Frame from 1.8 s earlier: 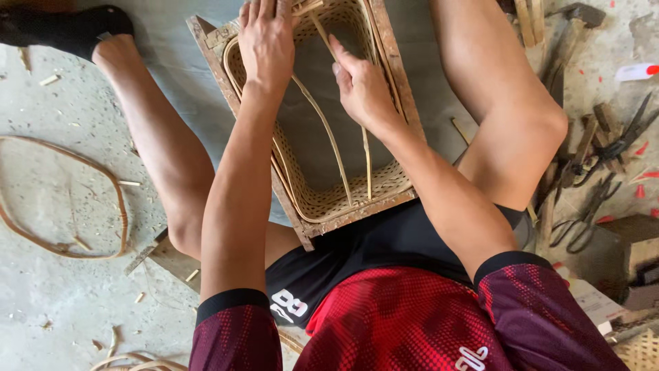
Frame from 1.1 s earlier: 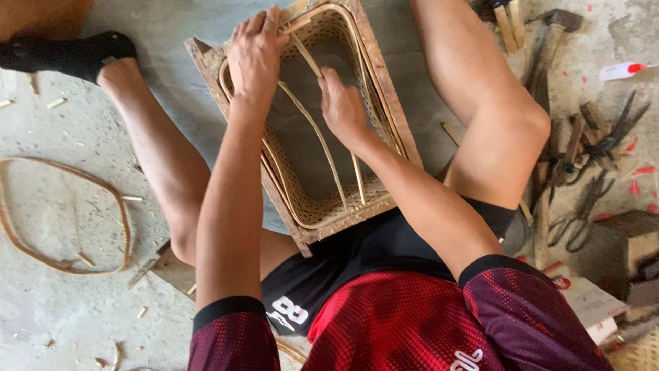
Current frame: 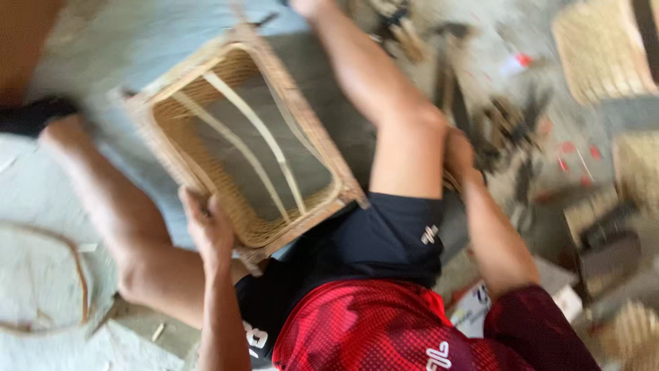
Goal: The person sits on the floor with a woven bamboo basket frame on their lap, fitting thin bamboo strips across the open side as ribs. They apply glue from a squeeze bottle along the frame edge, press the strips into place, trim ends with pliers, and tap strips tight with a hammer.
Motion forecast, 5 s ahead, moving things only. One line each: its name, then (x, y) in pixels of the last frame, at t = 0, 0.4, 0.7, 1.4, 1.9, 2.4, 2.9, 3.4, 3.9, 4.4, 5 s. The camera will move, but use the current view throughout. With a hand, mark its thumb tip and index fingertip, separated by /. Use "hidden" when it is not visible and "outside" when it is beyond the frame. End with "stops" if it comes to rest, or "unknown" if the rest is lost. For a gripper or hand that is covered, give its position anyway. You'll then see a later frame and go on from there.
woven bamboo basket in wooden mold frame: (245, 142) (240, 144) (243, 143) (230, 139) (243, 136) (232, 148) (230, 150) (228, 144) (244, 147) (255, 153) (258, 161)
wooden tapping club: hidden outside outside (232, 154) (260, 252) (341, 202) (502, 131) (466, 192) hidden hidden hidden
glue squeeze bottle with red nozzle: (515, 65) (515, 65) (515, 65) (515, 65) (515, 65) (515, 65) (517, 68) (520, 71) (519, 67) (344, 211) (350, 216)
left hand: (208, 201)/(178, 188) (299, 125)/(286, 109) (296, 118)/(289, 105) (187, 145)/(125, 141) (200, 157)/(142, 144) (201, 181)/(140, 162) (170, 172)/(146, 156) (166, 188)/(166, 171) (164, 174)/(164, 152) (216, 172)/(168, 162) (212, 169)/(188, 162)
right hand: (440, 127)/(447, 121) outside outside unknown

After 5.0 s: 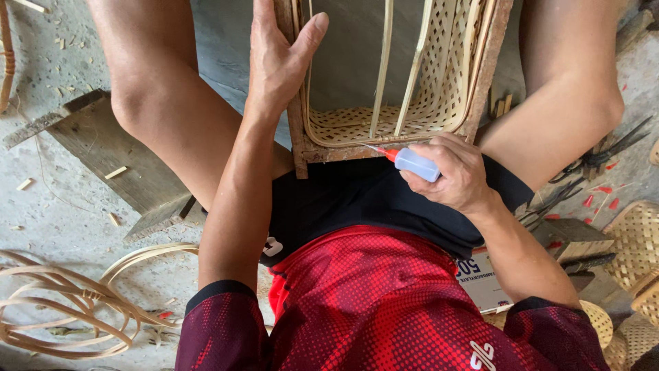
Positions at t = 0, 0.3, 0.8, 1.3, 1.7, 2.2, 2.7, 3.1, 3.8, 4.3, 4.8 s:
woven bamboo basket in wooden mold frame: (393, 46) (393, 44) (390, 48) (377, 49) (370, 44) outside outside (382, 3) (371, 9) (365, 9) (365, 5)
glue squeeze bottle with red nozzle: (415, 163) (432, 162) (463, 166) (489, 171) (524, 169) outside outside outside outside outside outside
left hand: (324, 17)/outside (323, 16)/outside (319, 20)/outside (308, 36)/outside (309, 44)/outside (318, 32)/outside (319, 31)/outside (317, 35)/outside (312, 39)/outside (309, 40)/outside (306, 40)/outside
right hand: (402, 166)/(415, 146) (419, 162)/(431, 146) (447, 163)/(464, 148) (469, 168)/(489, 153) (500, 166)/(523, 148) outside outside outside outside outside outside

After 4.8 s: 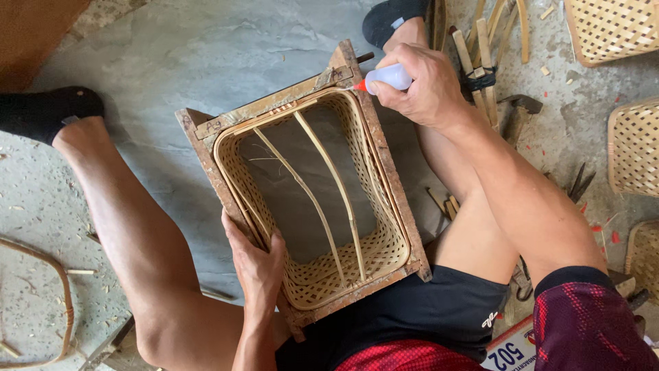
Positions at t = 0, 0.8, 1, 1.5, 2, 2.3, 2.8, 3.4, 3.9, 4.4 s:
woven bamboo basket in wooden mold frame: (307, 198) (306, 207) (310, 202) (325, 192) (290, 160) (342, 190) (352, 191) (354, 186) (331, 217) (320, 220)
glue squeeze bottle with red nozzle: (387, 79) (572, 138) (549, 136) (553, 130) stops
left hand: (274, 233)/(220, 206) (224, 159)/(200, 132) (249, 150)/(224, 106) (217, 106)/(207, 95) (202, 222)/(190, 216) (271, 288)/(275, 288) (258, 278)/(243, 257) (219, 244)/(209, 234) (234, 205)/(225, 178) (322, 289)/(318, 261)
right hand: (372, 85)/(385, 67) (552, 132)/(566, 126) (531, 132)/(547, 125) (417, 179)/(428, 158) (381, 165)/(393, 136) (446, 152)/(453, 163) (465, 138)/(462, 143) (445, 165)/(438, 169) (324, 176)/(327, 165) (384, 271)/(368, 241)

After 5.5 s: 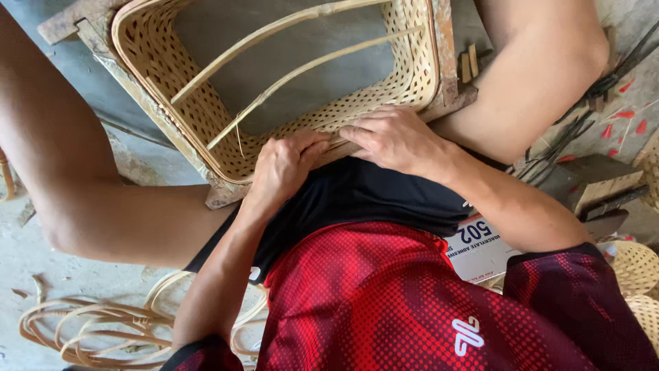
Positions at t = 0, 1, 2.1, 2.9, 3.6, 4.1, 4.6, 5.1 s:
woven bamboo basket in wooden mold frame: (273, 72) (256, 56) (274, 64) (275, 67) (278, 50) (248, 64) (234, 87) (218, 60)
knife with long wooden handle: hidden (525, 110) (539, 145) (509, 205) (524, 199) (536, 195) stops
left hand: (324, 143)/(321, 137) (303, 170)/(307, 147) (324, 142)/(321, 128) (335, 162)/(324, 137) (332, 166)/(323, 138) (302, 165)/(299, 140) (289, 179)/(281, 160) (259, 159)/(247, 142)
right hand: (355, 158)/(343, 130) (566, 86)/(563, 85) (491, 163)/(453, 135) (462, 190)/(415, 158) (562, 135)/(580, 119) outside outside (431, 71)/(433, 69)

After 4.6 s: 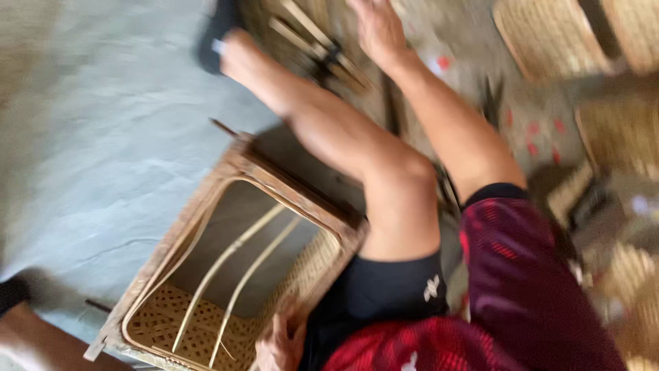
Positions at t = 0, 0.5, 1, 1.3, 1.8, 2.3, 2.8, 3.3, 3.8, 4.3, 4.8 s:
woven bamboo basket in wooden mold frame: (232, 273) (207, 269) (204, 268) (222, 256) (246, 248) (249, 234) (239, 245) (238, 250) (237, 254) (228, 273) (236, 255)
short bamboo rib strip: hidden hidden (438, 164) (377, 196) (242, 267) (232, 250) (241, 248) (246, 263) (249, 270) stops
left hand: (301, 324)/(287, 311) (267, 323)/(252, 315) (273, 313)/(257, 304) (291, 310)/(279, 298) (308, 303)/(292, 285) (310, 306)/(294, 287) (183, 209)/(171, 198) unknown
right hand: (353, 16)/(348, 6) (363, 180)/(364, 176) (419, 142)/(420, 138) (470, 95)/(466, 95) (222, 200)/(225, 207) (223, 218)/(209, 204) (227, 218)/(211, 199) (219, 231)/(223, 234) (242, 241)/(229, 218) (473, 167)/(470, 164) (449, 121)/(447, 118)

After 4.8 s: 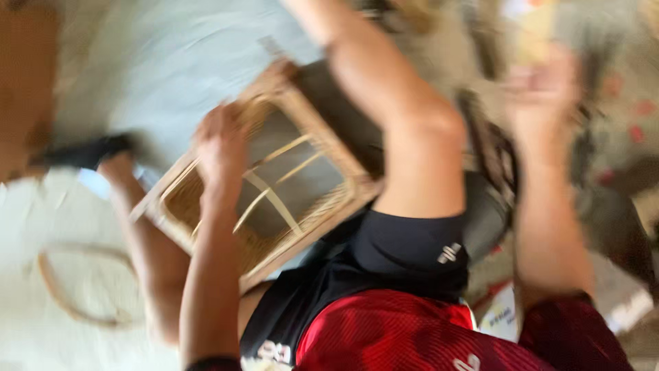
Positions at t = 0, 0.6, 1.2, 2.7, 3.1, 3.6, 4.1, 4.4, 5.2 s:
woven bamboo basket in wooden mold frame: (263, 180) (263, 172) hidden (256, 194) (250, 185) (261, 170) (254, 178) (255, 169) (277, 166)
short bamboo rib strip: (535, 46) (318, 99) (301, 150) (285, 158) stops
short bamboo rib strip: hidden hidden hidden (476, 151) (519, 5) (300, 130) (224, 198) (226, 178) (261, 182)
left hand: (242, 129)/(227, 107) (252, 118)/(236, 98) unknown
right hand: (514, 73)/(513, 70) (316, 50)/(312, 71) (281, 129)/(275, 102) (438, 114)/(431, 118) (511, 32)/(512, 30) (304, 89)/(311, 109) (208, 141)/(231, 176) (214, 118)/(219, 152) (240, 147)/(242, 155)

